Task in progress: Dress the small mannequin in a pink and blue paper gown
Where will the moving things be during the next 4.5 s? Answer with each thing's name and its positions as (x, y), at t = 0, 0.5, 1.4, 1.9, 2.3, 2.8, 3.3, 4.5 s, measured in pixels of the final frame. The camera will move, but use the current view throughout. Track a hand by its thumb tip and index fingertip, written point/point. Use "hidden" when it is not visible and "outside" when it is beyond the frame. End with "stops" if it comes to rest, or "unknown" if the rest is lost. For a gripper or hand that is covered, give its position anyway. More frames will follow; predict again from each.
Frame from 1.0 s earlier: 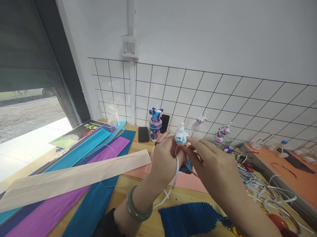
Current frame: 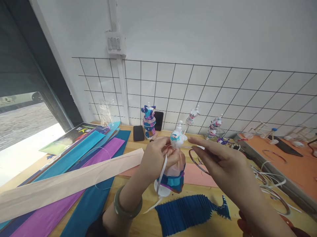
small mannequin in pink and blue paper gown: (173, 165) (176, 173) (182, 181) (186, 186) (184, 187) (184, 182) (184, 175) (165, 162)
thin roll of double-sided tape: (200, 160) (204, 163) (205, 163) (211, 170) (209, 170) (206, 170) (208, 167) (193, 160)
long white tape backing strip: (161, 176) (160, 180) (158, 174) (157, 172) (157, 177) (158, 183) (159, 176) (173, 191)
left hand: (176, 150)/(178, 149) (180, 156)/(182, 149) (182, 158)/(186, 152) (189, 163)/(193, 165) unknown
right hand: (197, 149)/(190, 140) (200, 150)/(198, 158) (198, 150)/(197, 159) (196, 153)/(189, 154) (195, 161)/(197, 170) (193, 158)/(192, 165) (197, 150)/(195, 156) (191, 146)/(187, 139)

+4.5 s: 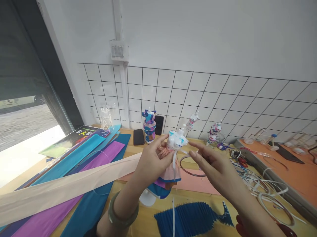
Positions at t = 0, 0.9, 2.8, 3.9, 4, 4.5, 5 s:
small mannequin in pink and blue paper gown: (166, 167) (151, 156) (149, 160) (170, 156) (172, 157) (178, 157) (178, 157)
yellow-handled scissors: (239, 197) (239, 197) (256, 173) (229, 186) (229, 186) (228, 187) (234, 196)
thin roll of double-sided tape: (193, 166) (170, 167) (173, 177) (178, 161) stops
long white tape backing strip: (174, 197) (176, 206) (172, 207) (179, 202) (176, 202) (188, 198) (188, 198)
left hand: (176, 152)/(173, 134) (169, 153)/(173, 139) (173, 160)/(178, 152) (173, 147)/(169, 139) (174, 149)/(170, 140) (184, 162)/(185, 143) (217, 196)/(214, 196)
right hand: (191, 152)/(187, 145) (177, 172)/(177, 180) (259, 174)/(260, 170) (244, 194)/(237, 188) (245, 195)/(238, 189) (243, 196)/(234, 192) (244, 204)/(232, 196)

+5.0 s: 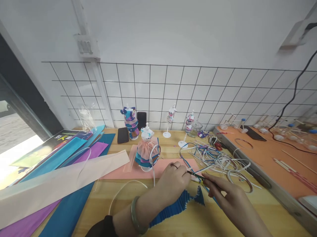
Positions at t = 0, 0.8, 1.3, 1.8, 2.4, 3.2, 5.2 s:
small mannequin in pink and blue paper gown: (147, 151) (147, 151) (147, 151) (150, 149) (150, 146) (148, 143) (147, 148)
yellow-handled scissors: (199, 177) (238, 184) (219, 177) (198, 169) (166, 139) (160, 139) hidden
thin roll of double-sided tape: (155, 155) (155, 155) (155, 155) (155, 155) (156, 150) (156, 146) hidden
long white tape backing strip: (144, 182) (144, 182) (144, 182) (149, 193) (138, 191) (131, 195) hidden
left hand: (188, 179)/(186, 180) (190, 150)/(191, 153) (207, 173)/(207, 174) (151, 147)/(148, 150) (152, 146)/(152, 149) (153, 148)/(154, 157) (152, 145)/(138, 127)
right hand: (207, 182)/(200, 178) (251, 192)/(246, 187) unknown

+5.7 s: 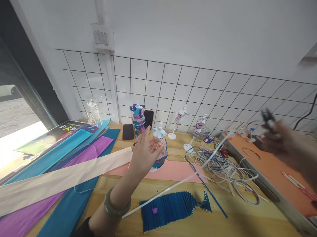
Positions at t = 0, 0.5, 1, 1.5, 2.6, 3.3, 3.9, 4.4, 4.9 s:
small mannequin in pink and blue paper gown: (158, 149) (158, 149) (159, 149) (162, 157) (166, 169) (156, 153) stops
blue pleated paper strip: (173, 207) (173, 207) (173, 207) (173, 207) (173, 207) (173, 207) (174, 205) (174, 206) (191, 201)
yellow-handled scissors: (270, 122) (208, 160) (191, 163) hidden hidden (194, 170) stops
thin roll of double-sided tape: (239, 130) (197, 157) hidden hidden hidden hidden hidden hidden hidden
long white tape backing strip: (186, 180) (175, 198) stops
left hand: (161, 146)/(150, 127) (160, 147)/(151, 128) (159, 146)/(152, 129) (163, 147)/(153, 128) (166, 150)/(157, 130) (158, 144)/(149, 126) (159, 145)/(150, 127) (158, 154)/(148, 129) (182, 190)/(176, 166)
right hand: (264, 126)/(255, 138) (204, 158)/(204, 154) (188, 162)/(187, 162) (165, 145)/(162, 143) (168, 145)/(164, 142) (179, 145)/(177, 143) (166, 226)/(162, 222) (174, 218)/(166, 218) (198, 188)/(194, 195)

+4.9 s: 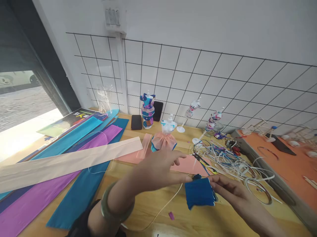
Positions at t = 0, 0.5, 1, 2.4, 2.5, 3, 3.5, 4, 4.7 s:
small mannequin in pink and blue paper gown: (164, 141) (164, 141) (164, 141) (165, 142) (166, 142) (168, 146) (169, 153) (171, 155) (175, 155)
blue pleated paper strip: (200, 192) (212, 183) (221, 204) (199, 171) (198, 172) (204, 176) (202, 175) (210, 182) (207, 179)
left hand: (194, 181)/(187, 158) (203, 178)/(208, 157) (214, 196)/(209, 170) (171, 138)/(158, 125) (171, 138)/(157, 122) (168, 135)/(157, 118) (169, 144)/(169, 123) (172, 144)/(173, 126) (174, 144)/(178, 128)
right hand: (209, 181)/(203, 187) (219, 181)/(215, 187) (231, 197)/(229, 205) (193, 155)/(186, 155) (193, 156)/(186, 156) (192, 157)/(186, 159) (190, 155)/(185, 157) (189, 159)/(179, 157) (191, 154)/(180, 149)

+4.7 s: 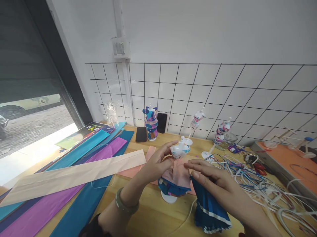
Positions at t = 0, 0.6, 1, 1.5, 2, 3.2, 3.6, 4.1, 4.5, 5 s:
small mannequin in pink and blue paper gown: (176, 172) (176, 174) (168, 167) (177, 175) (178, 178) (181, 179) (180, 178) (180, 178) (179, 177) (173, 169)
blue pleated paper strip: (210, 207) (209, 206) (201, 221) (191, 225) stops
left hand: (175, 160)/(179, 142) (181, 163)/(181, 145) (173, 153)/(172, 142) (184, 163)/(183, 144) (180, 168)/(185, 145) (184, 167)/(187, 147) (181, 166)/(185, 147) (181, 166)/(185, 148) (185, 166)/(185, 149) (177, 155)/(175, 143)
right hand: (192, 173)/(180, 166) (193, 172)/(182, 166) (182, 198)/(173, 195) (184, 167)/(182, 173) (184, 170)/(180, 176) (186, 166)/(185, 171) (186, 166)/(184, 172) (186, 165)/(184, 170) (185, 164)/(187, 170) (196, 158)/(196, 162)

